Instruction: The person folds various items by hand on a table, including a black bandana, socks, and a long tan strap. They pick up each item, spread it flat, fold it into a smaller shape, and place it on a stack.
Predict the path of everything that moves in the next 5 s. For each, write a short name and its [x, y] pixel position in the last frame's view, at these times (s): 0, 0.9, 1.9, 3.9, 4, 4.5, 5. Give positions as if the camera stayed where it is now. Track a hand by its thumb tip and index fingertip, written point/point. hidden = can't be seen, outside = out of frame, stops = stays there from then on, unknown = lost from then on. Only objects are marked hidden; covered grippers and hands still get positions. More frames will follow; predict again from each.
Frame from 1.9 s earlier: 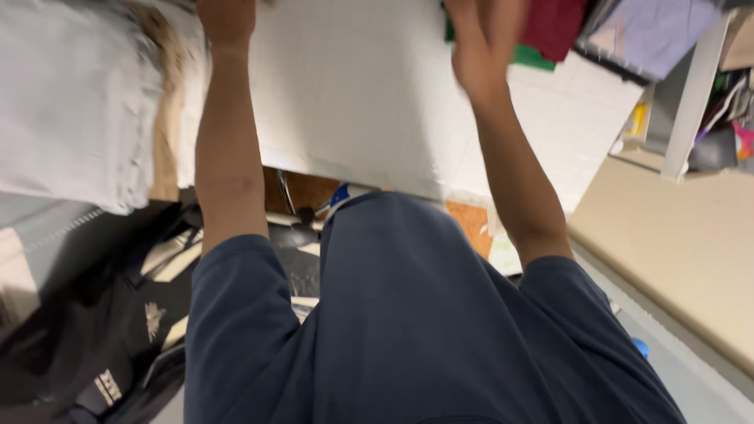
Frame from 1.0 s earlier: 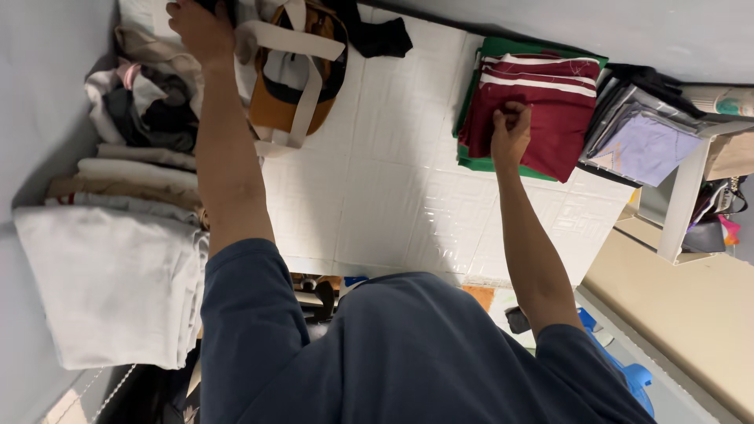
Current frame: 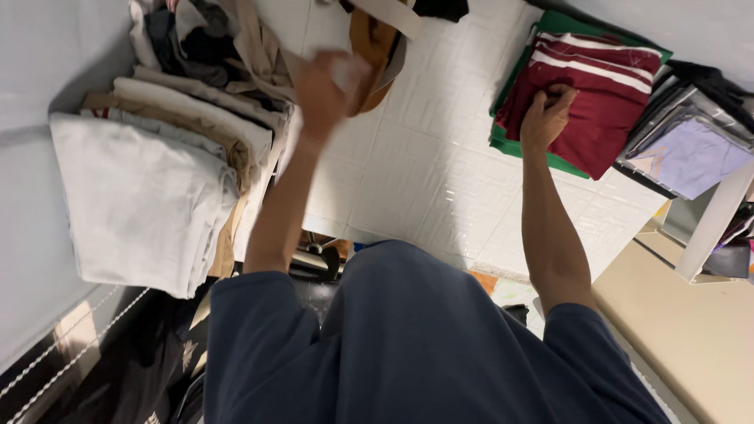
bunch of dark, gray and pink garments: [200, 41] [291, 48] [282, 38] [302, 28] [302, 5] [305, 14] [294, 41]
left hand: [353, 65]/[336, 52] [312, 25]/[303, 7] [323, 68]/[314, 72] [294, 35]/[270, 12] [322, 29]/outside [310, 21]/[312, 4] outside
right hand: [544, 94]/[553, 89] [541, 100]/[551, 96] [512, 138]/[522, 127] [464, 219]/[463, 210] [465, 213]/[463, 206] [463, 208]/[457, 208] [459, 202]/[455, 204]

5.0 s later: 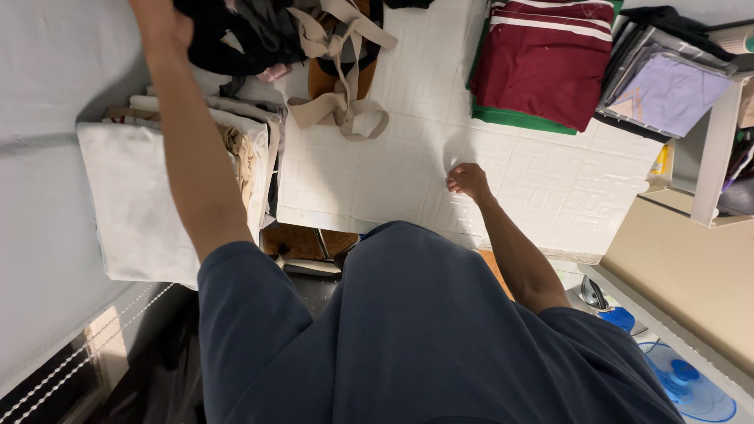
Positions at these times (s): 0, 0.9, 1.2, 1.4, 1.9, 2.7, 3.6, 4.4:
black sock: hidden [400, 112] [426, 130] [423, 161] [467, 191] [497, 210] [518, 221] [510, 217]
left hand: outside [387, 138]/[386, 118] [402, 161]/[401, 147] [411, 168]/[411, 160] [461, 203]/[451, 181] [490, 214]/[492, 186] [523, 244]/[514, 212] [527, 224]/[514, 207]
right hand: [453, 172]/[449, 176] [423, 79]/[419, 75] [472, 101]/[468, 97] [505, 150]/[500, 145] [474, 223]/[478, 208] [504, 260]/[510, 256] [544, 227]/[556, 224] [539, 214]/[525, 203]

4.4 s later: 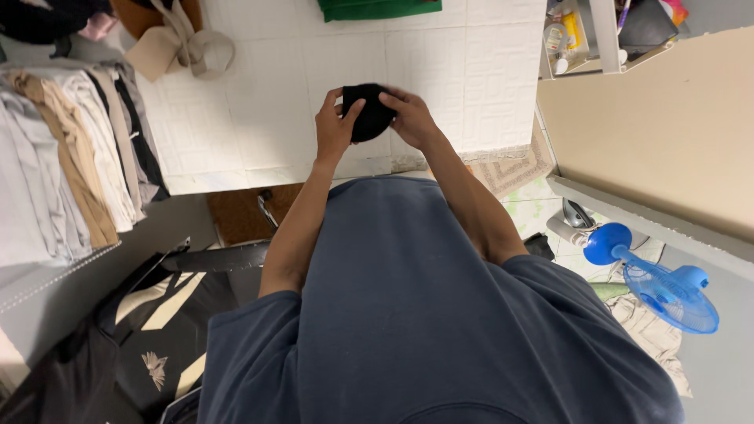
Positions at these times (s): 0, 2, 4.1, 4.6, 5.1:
black sock: [368, 111] [371, 52] stops
left hand: [361, 99]/[347, 87] outside unknown
right hand: [386, 93]/[377, 90] outside unknown

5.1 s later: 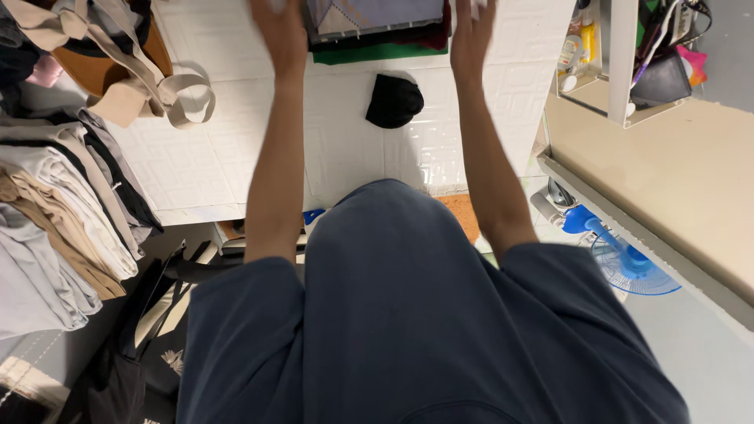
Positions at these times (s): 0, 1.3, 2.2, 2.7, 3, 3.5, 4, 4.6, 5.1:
orange baseball cap: [108, 49] hidden hidden [156, 77] [145, 89] [123, 113] [330, 207] [357, 218] [351, 194]
black sock: [394, 101] [373, 101] [368, 93] [369, 98] [376, 100] stops
left hand: outside [362, 99]/[359, 98] [278, 85]/[275, 87] [104, 56]/[93, 64] unknown
right hand: outside [392, 106]/[398, 88] [382, 94]/[392, 84] [381, 98]/[394, 81] [388, 107]/[397, 93] [375, 121]/[383, 104] [391, 122]/[401, 116] [397, 148]/[406, 141] [398, 124]/[406, 111]

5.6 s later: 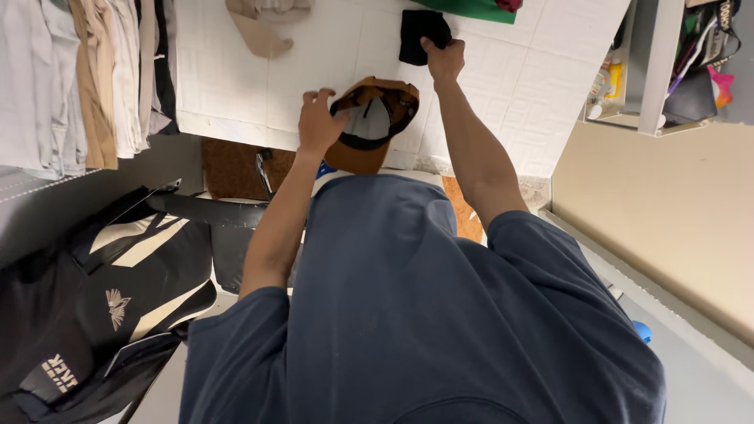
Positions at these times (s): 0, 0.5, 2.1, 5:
orange baseball cap: [371, 120] [423, 120] [543, 142] [543, 142]
black sock: [423, 35] [487, 40] [395, 40] [395, 40]
black sock: hidden hidden outside [437, 77]
left hand: [346, 114]/[333, 93] [418, 87]/[426, 76] outside [414, 84]/[435, 57]
right hand: [423, 39]/[445, 43] [495, 44]/[501, 38] [433, 42]/[439, 42] [497, 15]/[487, 34]

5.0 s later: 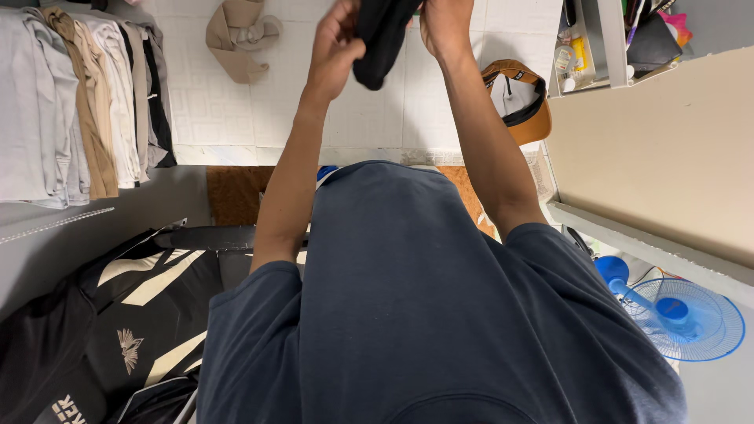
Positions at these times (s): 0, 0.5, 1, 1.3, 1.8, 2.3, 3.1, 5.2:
black sock: [381, 39] [368, 35] [383, 54] [368, 72] [370, 75] [367, 87] [361, 26] [338, 1]
left hand: [360, 46]/[370, 15] [353, 40]/[357, 28] [353, 82]/[363, 70] [346, 71]/[362, 69] [345, 71]/[355, 75] [347, 76]/[335, 74] [349, 43]/[348, 27] outside

